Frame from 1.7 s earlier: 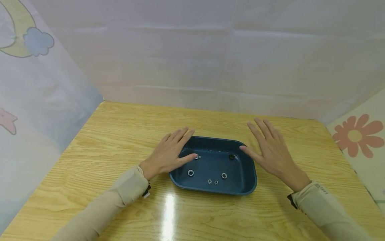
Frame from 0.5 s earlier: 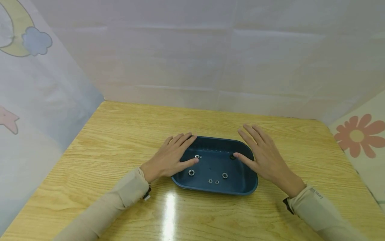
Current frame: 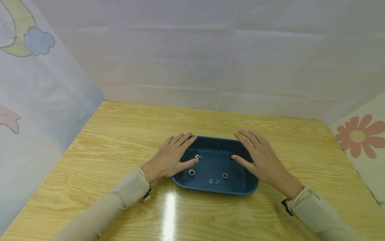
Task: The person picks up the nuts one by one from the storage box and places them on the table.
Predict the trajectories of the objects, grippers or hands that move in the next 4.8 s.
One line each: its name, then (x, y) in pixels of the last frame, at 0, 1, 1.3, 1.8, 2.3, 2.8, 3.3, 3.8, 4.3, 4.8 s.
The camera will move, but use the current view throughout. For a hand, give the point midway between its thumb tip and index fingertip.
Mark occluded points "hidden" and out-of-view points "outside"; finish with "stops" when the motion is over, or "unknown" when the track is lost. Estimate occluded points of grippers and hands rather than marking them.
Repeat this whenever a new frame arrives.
right hand: (237, 145) (234, 153) (234, 154) (233, 155) stops

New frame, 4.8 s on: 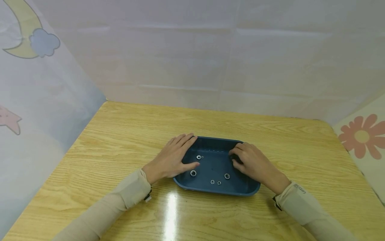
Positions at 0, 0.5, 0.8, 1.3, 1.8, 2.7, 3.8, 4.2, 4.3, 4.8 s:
black hex nut: (233, 157) (237, 154) (240, 153) (248, 150) (258, 150) (269, 155) (278, 161) stops
right hand: (236, 158) (240, 156) (243, 154) (251, 153) (260, 152) (272, 157) (281, 163) stops

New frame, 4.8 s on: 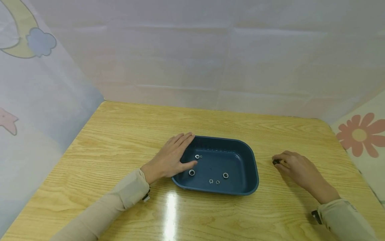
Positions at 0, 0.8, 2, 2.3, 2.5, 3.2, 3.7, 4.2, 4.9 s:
right hand: (279, 164) (277, 162) (263, 160) (260, 161) (257, 163) (244, 168) (238, 170) (234, 171) (229, 173)

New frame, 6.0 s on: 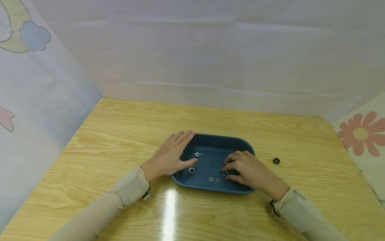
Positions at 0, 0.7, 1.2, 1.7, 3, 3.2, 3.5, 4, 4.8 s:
large silver nut: (225, 173) (227, 171) (228, 167) (231, 164) (257, 163) (261, 163) (265, 165) (268, 170) (268, 179)
right hand: (228, 177) (229, 174) (230, 169) (233, 166) (259, 165) (264, 165) (269, 167) (272, 173) (272, 183)

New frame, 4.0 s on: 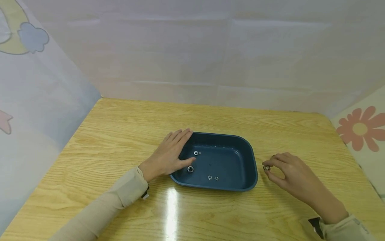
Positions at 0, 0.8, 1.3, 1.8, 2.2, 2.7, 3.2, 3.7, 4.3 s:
large silver nut: (266, 167) (267, 177) (267, 181) stops
right hand: (270, 170) (271, 181) (270, 185) (270, 186) (269, 186) (269, 186) (271, 185) (273, 179) (268, 173)

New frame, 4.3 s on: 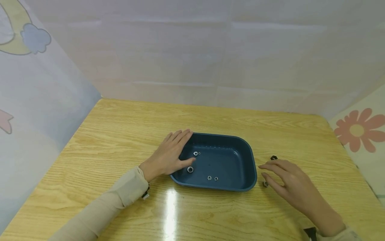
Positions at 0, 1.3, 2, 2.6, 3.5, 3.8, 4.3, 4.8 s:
small silver nut: (216, 179) (216, 179) (216, 179) (216, 179) (216, 178) (216, 177) (218, 172) (229, 167)
right hand: (267, 173) (233, 175) (219, 175) (219, 177) (219, 182) (219, 180) (222, 174) (233, 169)

